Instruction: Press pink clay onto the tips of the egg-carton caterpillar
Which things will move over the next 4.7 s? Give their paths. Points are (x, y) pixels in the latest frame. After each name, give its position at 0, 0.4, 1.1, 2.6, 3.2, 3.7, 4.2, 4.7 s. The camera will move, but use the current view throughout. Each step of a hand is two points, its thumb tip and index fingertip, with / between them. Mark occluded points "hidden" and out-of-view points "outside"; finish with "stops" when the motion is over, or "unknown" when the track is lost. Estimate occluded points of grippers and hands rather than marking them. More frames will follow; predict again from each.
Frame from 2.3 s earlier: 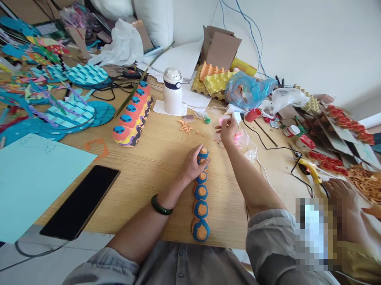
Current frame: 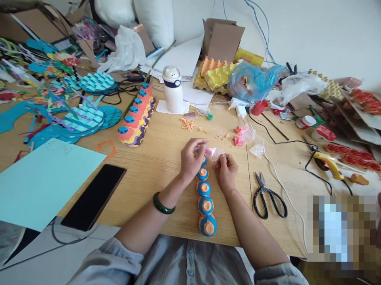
small bag of green clay: (209, 116) (209, 116) (217, 105) (213, 113) stops
small bag of brown clay: (190, 116) hidden hidden (191, 116) (203, 111) (225, 143) stops
small bag of coral red clay: (239, 141) (239, 141) (239, 141) (239, 141) (239, 141) (239, 141) (231, 134) (224, 128)
left hand: (203, 143)/(208, 141) (198, 116)/(206, 110) (211, 110)/(212, 112) (189, 116)/(188, 113) (200, 116)/(200, 114) (226, 136)/(227, 135) (238, 142)/(245, 126) (226, 127)/(228, 116)

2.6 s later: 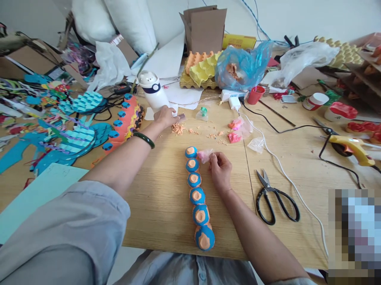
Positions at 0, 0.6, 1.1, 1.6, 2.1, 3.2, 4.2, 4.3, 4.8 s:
blue and orange egg-carton caterpillar: (197, 196) (197, 196) (197, 196) (197, 196) (197, 196) (197, 196) (198, 206) (199, 205) (195, 204)
light pink clay: (201, 155) (201, 155) (201, 155) (203, 158) (202, 156) (207, 149) (201, 153) (203, 149) (196, 154)
small bag of brown clay: (179, 119) (190, 111) (218, 142) (218, 142) (218, 142) (218, 142) (218, 142) (222, 137) (222, 136)
small bag of coral red clay: (235, 137) (235, 137) (235, 137) (225, 131) (216, 126) stops
left hand: (178, 120)/(177, 116) (187, 117)/(187, 115) (218, 134)/(219, 133) (234, 138)/(239, 119) (218, 124)/(219, 112) (206, 146)/(209, 138) (199, 171)/(194, 151) (199, 169)/(194, 151) (201, 167)/(199, 160)
right hand: (212, 153)/(210, 161) (212, 153)/(210, 161) (211, 154)/(210, 161) (211, 154)/(209, 161) (212, 153)/(210, 161) (217, 151)/(217, 154) (211, 152)/(210, 155) (212, 150)/(212, 153) (203, 159)/(203, 163)

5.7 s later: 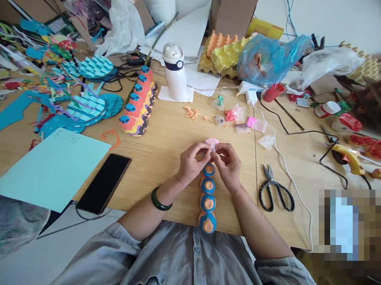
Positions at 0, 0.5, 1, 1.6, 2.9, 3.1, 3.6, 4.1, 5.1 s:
clear bag for light pink clay: (212, 146) (211, 146) (217, 152) (213, 152) (222, 155) (221, 157) (221, 162) (218, 147) (211, 146)
light pink clay: (212, 142) (212, 143) (217, 150) (212, 152) (225, 156) (223, 156) (220, 161) (224, 141) (220, 145)
left hand: (211, 150)/(211, 150) (210, 150)/(208, 146) (214, 148)/(218, 145) (210, 148)/(215, 149) (218, 155)/(217, 157) (216, 155)/(216, 162) (205, 162)/(223, 166) (205, 151)/(229, 146) (215, 149)/(220, 149)
right hand: (212, 153)/(214, 149) (215, 152)/(213, 152) (220, 151)/(221, 153) (214, 151)/(216, 155) (220, 152)/(220, 152) (217, 154)/(217, 154) (215, 158)/(215, 158) (238, 141)/(236, 136) (237, 142)/(236, 134)

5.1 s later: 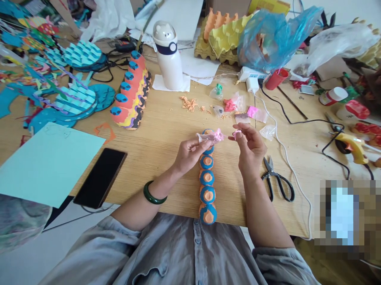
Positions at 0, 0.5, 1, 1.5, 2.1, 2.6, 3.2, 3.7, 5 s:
light pink clay: (218, 136) (223, 138) (239, 132) (239, 133) (240, 135) (242, 134) (224, 138) hidden (245, 133)
left hand: (213, 141)/(219, 140) (217, 150)/(224, 146) (215, 152)/(226, 148) (217, 152)/(222, 150) (214, 141)/(219, 139) (206, 132)/(218, 136) (207, 135)/(220, 137) (203, 137)/(210, 137) (205, 136)/(218, 134)
right hand: (236, 133)/(236, 123) (235, 134)/(228, 126) (244, 132)/(236, 124) (224, 140)/(218, 132) (240, 135)/(234, 126) (252, 133)/(244, 123) (228, 137)/(222, 128) (209, 148)/(200, 141) (246, 138)/(246, 121)

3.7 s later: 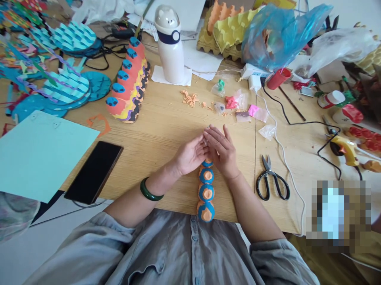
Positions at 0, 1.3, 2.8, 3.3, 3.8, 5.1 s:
light pink clay: hidden (248, 132) (225, 141) (225, 142) (212, 136) (239, 133)
left hand: (204, 134)/(211, 134) (206, 133)/(220, 132) (215, 138)/(214, 137) (212, 135)/(209, 143) (215, 138)/(217, 141) (203, 130)/(218, 124)
right hand: (210, 146)/(202, 138) (248, 137)/(249, 120) (227, 144)/(223, 132) (228, 143)/(222, 135) (219, 145)/(213, 133) (235, 141)/(234, 121)

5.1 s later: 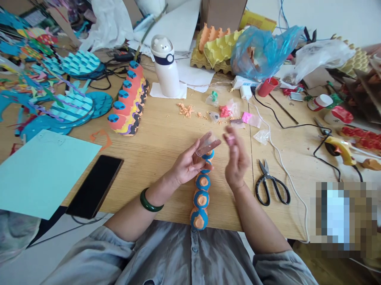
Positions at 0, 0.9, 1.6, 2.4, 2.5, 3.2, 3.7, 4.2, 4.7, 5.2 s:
clear bag for light pink clay: (206, 146) (205, 141) (206, 145) (213, 147) (211, 150) (207, 152) (211, 150) (210, 149) (203, 138) (207, 143)
light pink clay: (230, 140) (244, 138) (235, 143) (222, 149) (215, 145) (207, 149) (213, 148) (238, 139) (231, 137) hidden
left hand: (198, 139)/(211, 132) (212, 152)/(216, 133) (210, 160)/(216, 154) (209, 157)/(220, 150) (209, 157)/(219, 152) (209, 156)/(217, 153) (208, 157)/(219, 152) (207, 155)/(222, 151) (202, 145)/(213, 131) (197, 138)/(214, 133)
right hand: (228, 148)/(225, 130) (254, 144)/(246, 125) (213, 155)/(201, 142) (227, 159)/(220, 134) (219, 153)/(211, 134) (213, 156)/(201, 141) (211, 153)/(205, 138) (249, 143)/(237, 127) (247, 137)/(226, 126) (214, 153)/(216, 129)

